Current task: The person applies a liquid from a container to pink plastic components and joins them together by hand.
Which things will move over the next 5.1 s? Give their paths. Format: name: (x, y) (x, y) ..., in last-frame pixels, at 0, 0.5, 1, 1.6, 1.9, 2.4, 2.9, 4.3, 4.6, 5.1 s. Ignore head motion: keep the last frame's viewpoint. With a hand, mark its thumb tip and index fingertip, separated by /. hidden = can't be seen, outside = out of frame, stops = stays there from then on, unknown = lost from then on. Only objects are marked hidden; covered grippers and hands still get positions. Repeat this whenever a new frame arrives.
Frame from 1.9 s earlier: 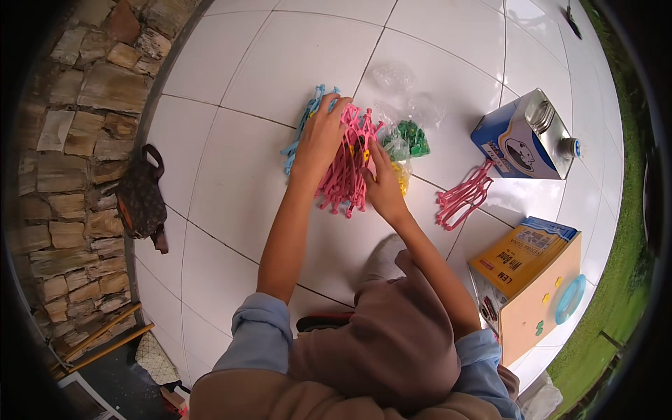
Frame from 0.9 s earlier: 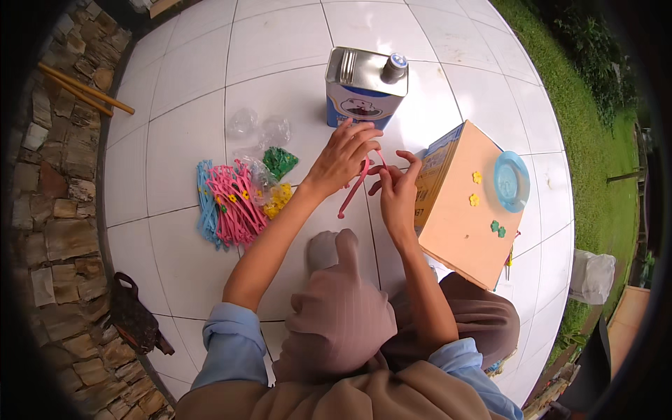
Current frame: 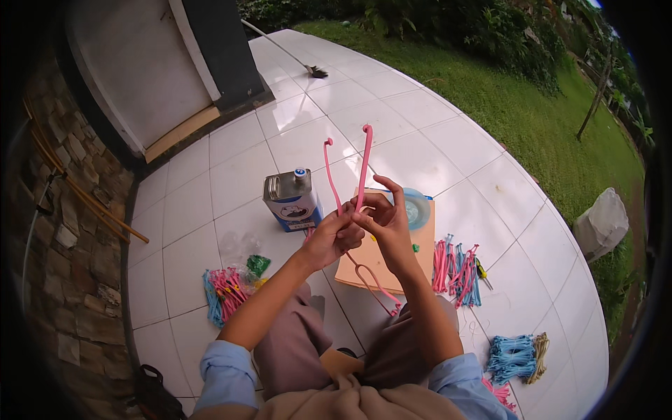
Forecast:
pink plastic sandal straps: (352, 215) (364, 225) (346, 226) (349, 236) (357, 226) (366, 232) (351, 226) (348, 224) (337, 212) (336, 210)
yellow plastic flower: (375, 235) (375, 235) (375, 235) (375, 235) (375, 235) (375, 235) (375, 235) (375, 235) (375, 235) (368, 219)
left hand: (353, 205)/(369, 206) (363, 206)/(371, 218) (348, 206)/(351, 223) (360, 236)/(357, 233) (362, 222)/(367, 213) (370, 226)/(379, 241) (365, 223)/(349, 223) (358, 227)/(357, 229) (347, 217)/(346, 217) (355, 211)/(354, 211)
right hand: (352, 217)/(373, 178) (378, 200)/(401, 178) (369, 200)/(390, 175) (409, 214)/(419, 191) (423, 205)/(433, 185) (426, 208)/(437, 184) (435, 202)/(446, 182) (427, 215)/(423, 206) (384, 242)/(382, 229) (368, 228)/(377, 202)

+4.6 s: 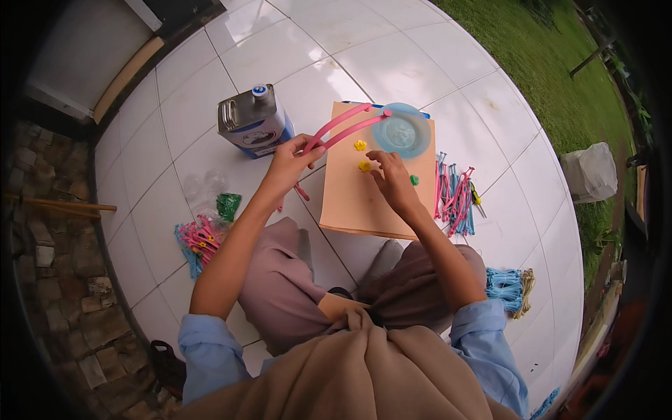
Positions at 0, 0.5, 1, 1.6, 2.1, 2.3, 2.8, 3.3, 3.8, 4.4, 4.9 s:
pink plastic sandal straps: (313, 145) (315, 149) (322, 153) (331, 152) (333, 155) (334, 153) (337, 150) (326, 151) (285, 132) (296, 181) (286, 163)
yellow plastic flower: (364, 166) (358, 157) (357, 162) (361, 139) (362, 141) (358, 143) (348, 138) (337, 145) (293, 98) (285, 222) hidden
left hand: (327, 149)/(325, 148) (341, 149)/(338, 144) (350, 161)/(350, 156) (346, 147)/(347, 145) (350, 148)/(349, 146) (349, 148)/(348, 141) (353, 148)/(349, 142) (342, 150)/(340, 150) (277, 106)/(288, 100) (298, 179)/(294, 166) (284, 154)/(310, 147)
right hand: (374, 171)/(371, 156) (359, 167)/(372, 135) (362, 174)/(361, 160) (367, 138)/(401, 122) (366, 136)/(400, 124) (363, 135)/(398, 120) (387, 129)/(413, 110) (408, 122)/(447, 102) (298, 184)/(292, 167) (348, 157)/(326, 145) (370, 139)/(359, 131)

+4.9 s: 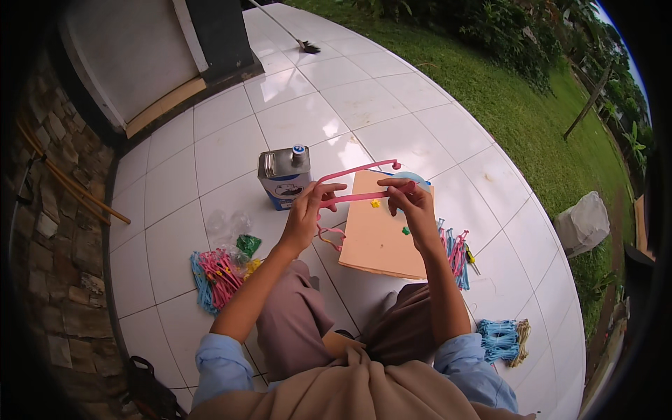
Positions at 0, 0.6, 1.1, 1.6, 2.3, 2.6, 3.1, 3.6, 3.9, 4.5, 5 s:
pink plastic sandal straps: (328, 199) (330, 205) (347, 229) (341, 217) (332, 227) (347, 217) (361, 211) (360, 214) (364, 214) (381, 210) (375, 216)
yellow plastic flower: hidden hidden hidden (324, 253) (334, 259) hidden hidden hidden (354, 259) hidden hidden
green plastic flower: (413, 232) (413, 232) (413, 232) (413, 232) (413, 232) (416, 232) (391, 217) (397, 209) (402, 203) (395, 199) (389, 209)
left hand: (329, 191)/(344, 193) (323, 183)/(333, 206) (354, 229)/(352, 245) (348, 214)/(359, 218) (341, 193)/(349, 207) (354, 199)/(357, 216) (385, 213)/(374, 214) (382, 213)/(364, 213) (375, 200)/(378, 212) (380, 205)/(385, 218) (380, 213)/(382, 221)
right hand: (389, 187)/(382, 182) (401, 189)/(404, 172) (393, 188)/(400, 164) (397, 188)/(411, 164) (434, 233)/(432, 232) (417, 240)/(419, 228) (390, 229)/(393, 214) (390, 227)/(387, 215) (403, 210)/(413, 197) (398, 201)/(413, 184) (391, 211)/(392, 186)

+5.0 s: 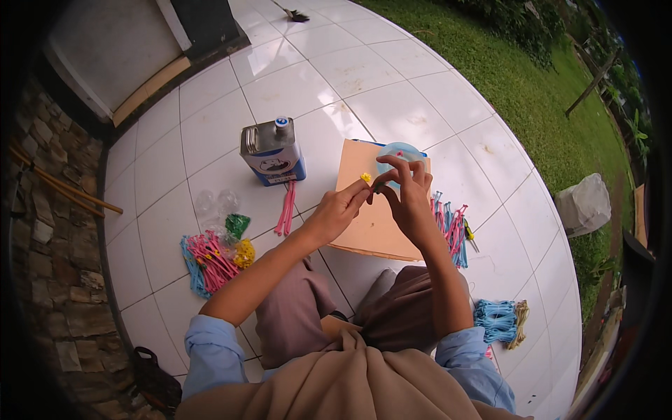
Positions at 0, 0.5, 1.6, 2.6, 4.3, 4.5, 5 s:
pink plastic sandal straps: (362, 194) (322, 179) hidden hidden hidden hidden hidden
pink plastic sandal straps: (287, 209) (287, 209) (287, 209) (272, 154) (339, 221) (358, 237) (368, 227)
green plastic flower: (376, 189) (361, 170) hidden hidden hidden hidden hidden
left hand: (368, 190)/(371, 199) (326, 183)/(317, 176) (252, 220)/(248, 210) (276, 157)/(270, 126) (346, 190)/(361, 210) (371, 232)/(371, 236) (369, 225)/(366, 231)
right hand: (381, 188)/(381, 161) (368, 172)/(375, 150) (269, 214)/(267, 210) (292, 165)/(304, 128) (433, 186)/(451, 151) (404, 197)/(422, 150) (456, 173)/(438, 150)

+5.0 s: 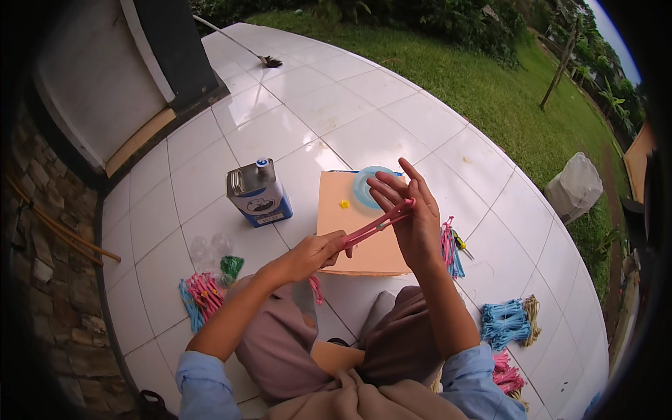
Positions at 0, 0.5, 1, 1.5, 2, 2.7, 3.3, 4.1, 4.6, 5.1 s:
pink plastic sandal straps: (344, 243) (305, 221) (335, 231) (320, 235) (318, 229) (315, 229) (328, 222) (325, 230) (307, 212) (302, 189)
green plastic flower: (380, 225) (380, 225) (380, 225) (380, 225) (380, 226) (336, 228) (345, 209) (341, 222) (323, 201) hidden
left hand: (346, 242)/(346, 249) (291, 188)/(304, 198) (333, 228)/(335, 242) (327, 235)/(335, 242) (328, 215)/(336, 222) (341, 217)/(340, 221) (340, 213)/(353, 214) (340, 223)/(343, 229) (322, 206)/(327, 215) (285, 206)/(273, 164)
right hand: (417, 177)/(399, 161) (366, 210)/(354, 201) (384, 198)/(414, 160) (390, 194)/(401, 171) (382, 232)/(378, 210) (350, 235)/(346, 219) (352, 206)/(371, 183) (348, 219)/(356, 188) (358, 200)/(363, 175) (335, 217)/(323, 215)

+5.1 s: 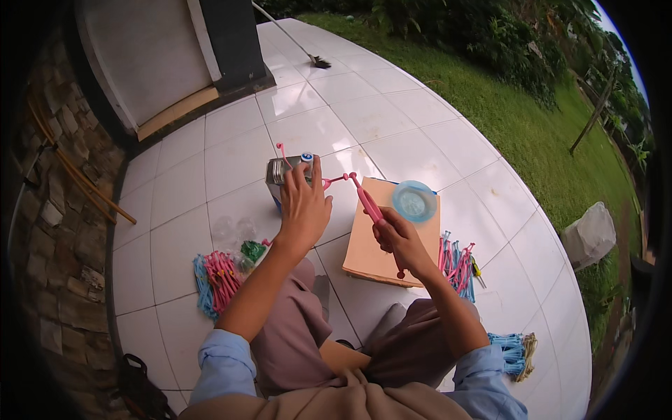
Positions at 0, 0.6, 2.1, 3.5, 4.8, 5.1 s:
pink plastic sandal straps: (357, 187) (393, 208) (330, 206) (366, 205) (362, 210) (360, 207)
yellow plastic flower: (384, 210) (384, 210) (384, 210) (399, 192) (386, 212) (383, 212)
left hand: (332, 201)/(330, 159) (364, 209)/(358, 206) (342, 205)/(326, 204) (381, 206)/(368, 207) (378, 212)/(371, 205) (379, 213)/(373, 205)
right hand: (381, 220)/(369, 216) (420, 220)/(427, 201) (383, 267)/(384, 229) (404, 195)/(412, 185) (394, 211)/(388, 191) (395, 209)/(398, 186)

